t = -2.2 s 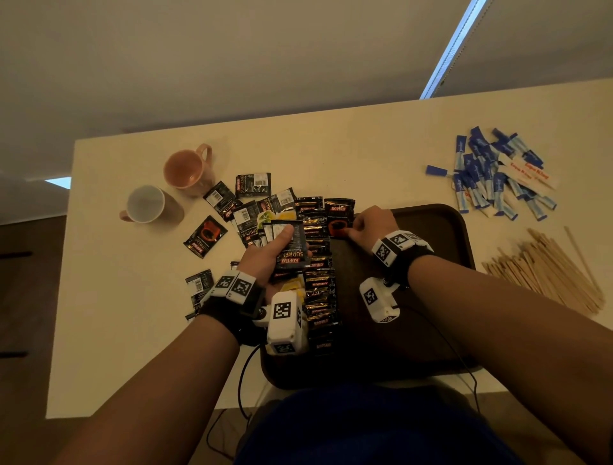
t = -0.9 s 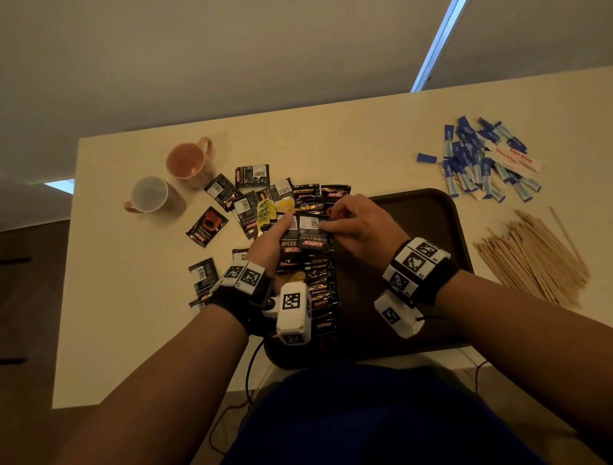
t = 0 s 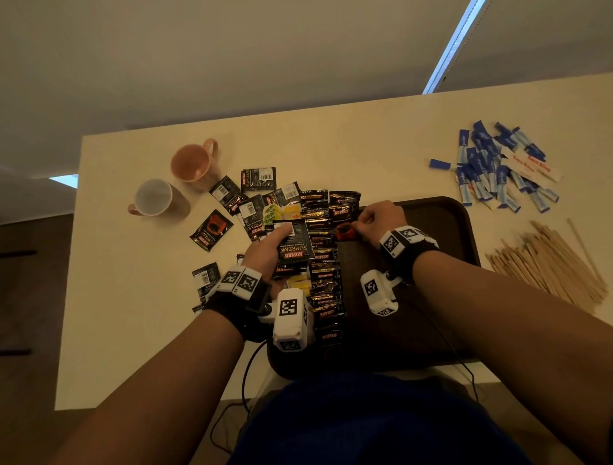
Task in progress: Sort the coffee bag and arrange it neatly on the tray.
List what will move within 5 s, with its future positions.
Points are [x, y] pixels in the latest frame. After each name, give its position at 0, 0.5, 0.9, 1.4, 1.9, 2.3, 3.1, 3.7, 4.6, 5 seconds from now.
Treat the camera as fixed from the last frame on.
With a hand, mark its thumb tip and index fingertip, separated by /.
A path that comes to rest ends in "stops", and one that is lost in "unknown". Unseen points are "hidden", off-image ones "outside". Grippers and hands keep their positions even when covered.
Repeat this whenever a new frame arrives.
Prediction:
stack of black coffee sachets: [294, 243] [295, 243] [298, 244] [299, 251] [290, 256] [289, 255] [289, 254] [302, 254] [296, 273] [298, 261]
black coffee sachet: hidden hidden hidden [309, 253] [358, 217] [347, 229] [344, 228] [342, 217] hidden hidden
black coffee sachet: hidden hidden hidden hidden hidden hidden hidden hidden [304, 260] [345, 234]
left hand: [293, 225]/[297, 241] [292, 227]/[297, 241] [295, 225]/[296, 242] [308, 226]/[298, 252] [286, 232]/[291, 250] [281, 227]/[299, 248] [293, 223]/[298, 247] [303, 219]/[285, 249] [294, 244]/[305, 252] [295, 235]/[304, 251]
right hand: [354, 221]/[358, 224] [351, 221]/[357, 227] [362, 222]/[366, 225] [329, 248]/[314, 232] [373, 221]/[371, 215] [360, 231]/[359, 232] [357, 227]/[360, 229] [327, 257]/[315, 230] [328, 269]/[322, 256] [360, 242]/[356, 233]

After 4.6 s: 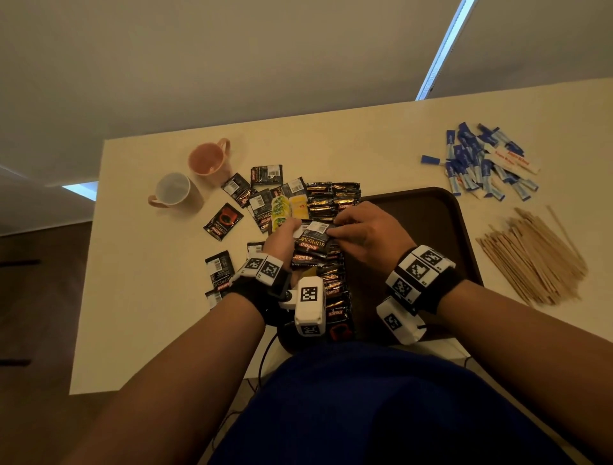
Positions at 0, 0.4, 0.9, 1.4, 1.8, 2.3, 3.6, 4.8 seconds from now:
stack of black coffee sachets: [305, 251] [306, 242] [306, 244] [305, 242] [307, 242] [308, 240] [301, 243] [307, 238]
black coffee sachet: [312, 238] [349, 215] [354, 223] [348, 219] [349, 221] hidden hidden hidden
black coffee sachet: hidden hidden hidden hidden hidden [312, 239] [353, 228] [350, 228]
left hand: [303, 224]/[312, 233] [304, 216]/[310, 235] [300, 219]/[311, 233] [300, 217]/[311, 233] [301, 217]/[312, 231] [304, 215]/[308, 237] [300, 238]/[310, 241] [310, 229]/[306, 235]
right hand: [335, 242]/[329, 232] [362, 222]/[358, 215] [365, 227]/[365, 224] [358, 220]/[361, 219] [362, 220]/[364, 218] [333, 232]/[322, 213] [364, 229]/[364, 230] [360, 216]/[359, 211]

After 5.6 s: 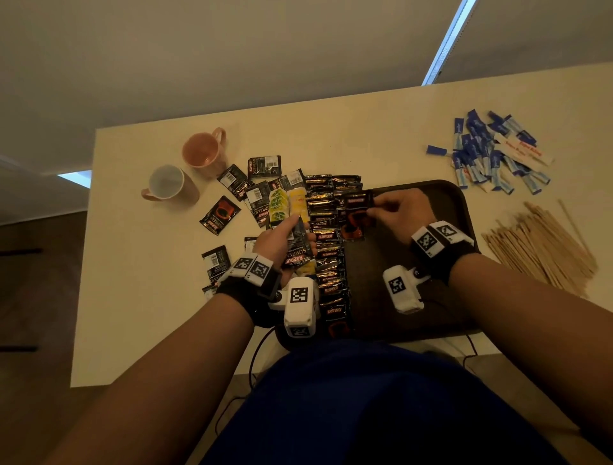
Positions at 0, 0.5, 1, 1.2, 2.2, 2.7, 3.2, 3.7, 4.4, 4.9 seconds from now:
black coffee sachet: [358, 210] [353, 225] [351, 223] [351, 223] hidden hidden hidden hidden hidden hidden
black coffee sachet: [298, 244] [297, 245] [296, 244] [296, 245] [349, 223] [352, 233] stops
black coffee sachet: hidden hidden hidden hidden hidden [255, 251] [255, 251] [255, 251] [248, 258] [222, 264]
left hand: [298, 214]/[310, 228] [297, 218]/[308, 231] [290, 225]/[306, 231] [289, 231]/[307, 233] [294, 226]/[303, 237] [271, 255]/[274, 255] [252, 271]/[256, 269] [225, 277]/[229, 274] [252, 260]/[248, 237] [238, 262]/[238, 241]
right hand: [371, 209]/[368, 202] [359, 224]/[364, 229] [359, 224]/[365, 222] [362, 226]/[366, 223] [362, 218]/[357, 214] [362, 231]/[364, 228] [364, 227]/[366, 225] [354, 234]/[358, 237] [292, 255]/[298, 257] [243, 263]/[248, 259]

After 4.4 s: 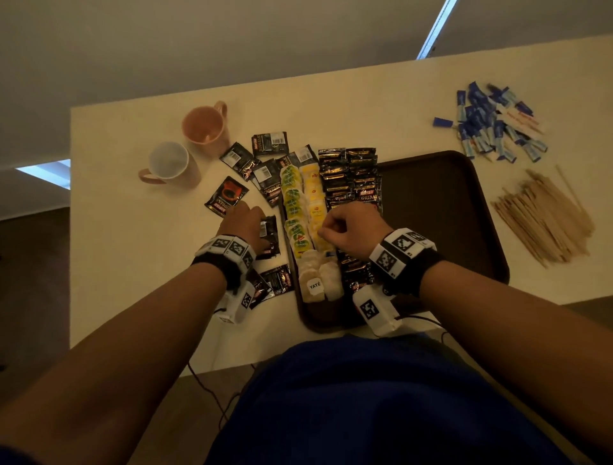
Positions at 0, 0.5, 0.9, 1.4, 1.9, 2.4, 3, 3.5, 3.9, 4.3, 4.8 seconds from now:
black coffee sachet: [268, 237] [253, 238] [281, 240] [290, 244] [290, 240] [290, 240] [291, 238] [291, 234] hidden hidden hidden
stack of black coffee sachets: [255, 286] [255, 286] [255, 286] [242, 267] [252, 260] [244, 262] [253, 260] [243, 254] [291, 238] [301, 237] [308, 234]
black coffee sachet: [276, 281] [276, 281] [276, 281] [276, 281] [276, 281] [276, 281] [273, 259] stops
left hand: [267, 242]/[259, 218] [260, 240]/[257, 220] [229, 259]/[221, 222] [239, 297]/[233, 238] [267, 284]/[254, 236] [229, 269]/[251, 224] [241, 266]/[252, 242] [247, 253]/[251, 247] [279, 245]/[283, 233] [293, 242]/[293, 211] [302, 232]/[300, 199]
right hand: [318, 229]/[322, 232] [268, 240]/[271, 237] [292, 244]/[303, 245] [298, 247]/[310, 249] [298, 244]/[305, 248] [297, 245]/[305, 248] [299, 244]/[303, 245] [296, 240]/[306, 242] [294, 234]/[297, 242] [304, 245]/[302, 238] [313, 232]/[303, 229]

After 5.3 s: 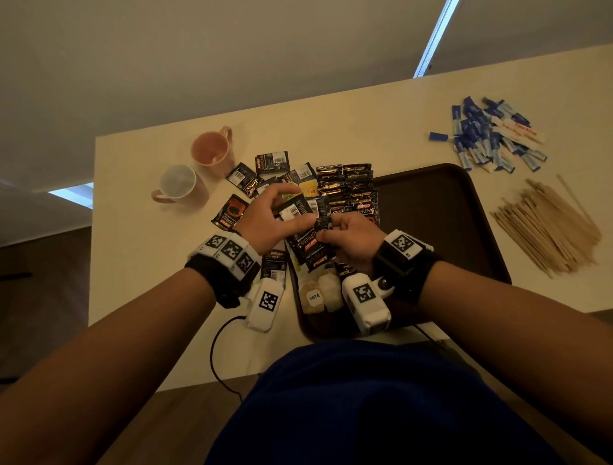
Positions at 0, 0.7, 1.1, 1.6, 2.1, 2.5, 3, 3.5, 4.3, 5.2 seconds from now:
stack of black coffee sachets: [306, 230] [307, 211] [331, 223] [356, 222] [350, 232] [336, 231] [334, 231] [339, 226] [329, 234] [323, 228]
black coffee sachet: hidden hidden hidden hidden [372, 209] [376, 223] [367, 219] [370, 223] [370, 223] hidden
black coffee sachet: hidden hidden hidden hidden hidden hidden hidden hidden [374, 209] [368, 226]
left hand: [318, 217]/[301, 191] [316, 198]/[330, 204] [339, 212]/[341, 211] [367, 208]/[358, 207] [357, 215]/[356, 221] [337, 220]/[350, 220] [336, 220]/[343, 221] [349, 213]/[335, 219] [347, 205]/[331, 226] [324, 227]/[325, 230]
right hand: [318, 237]/[309, 231] [334, 229]/[341, 200] [331, 248]/[319, 185] [364, 245]/[348, 182] [393, 215]/[379, 206] [387, 225]/[385, 221] [374, 222]/[381, 220] [385, 216]/[385, 214] [393, 210]/[386, 205] [378, 227]/[382, 227]

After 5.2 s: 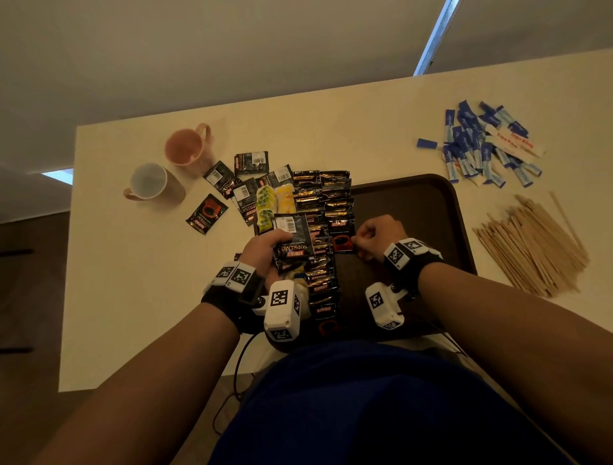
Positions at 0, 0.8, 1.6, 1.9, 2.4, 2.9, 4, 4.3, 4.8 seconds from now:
stack of black coffee sachets: [292, 238] [308, 235] [296, 244] [295, 244] [298, 244] [307, 244] [288, 256] [290, 255] [296, 251]
black coffee sachet: hidden hidden [355, 247] [345, 244] [344, 241] [343, 237] hidden hidden hidden
black coffee sachet: hidden hidden hidden hidden hidden [315, 242] [344, 245] [345, 252] hidden
left hand: [292, 237]/[296, 239] [310, 236]/[306, 231] [296, 240]/[309, 238] [294, 239]/[307, 238] [298, 237]/[298, 236] [319, 232]/[305, 234] [287, 239]/[299, 236] [289, 240]/[303, 237] [300, 236]/[305, 232]
right hand: [352, 238]/[355, 239] [342, 233]/[334, 210] [367, 250]/[365, 252] [354, 244]/[357, 244] [353, 243]/[358, 246] [335, 241]/[321, 216] [351, 251]/[361, 256] [353, 251]/[358, 255] [336, 251]/[331, 238]

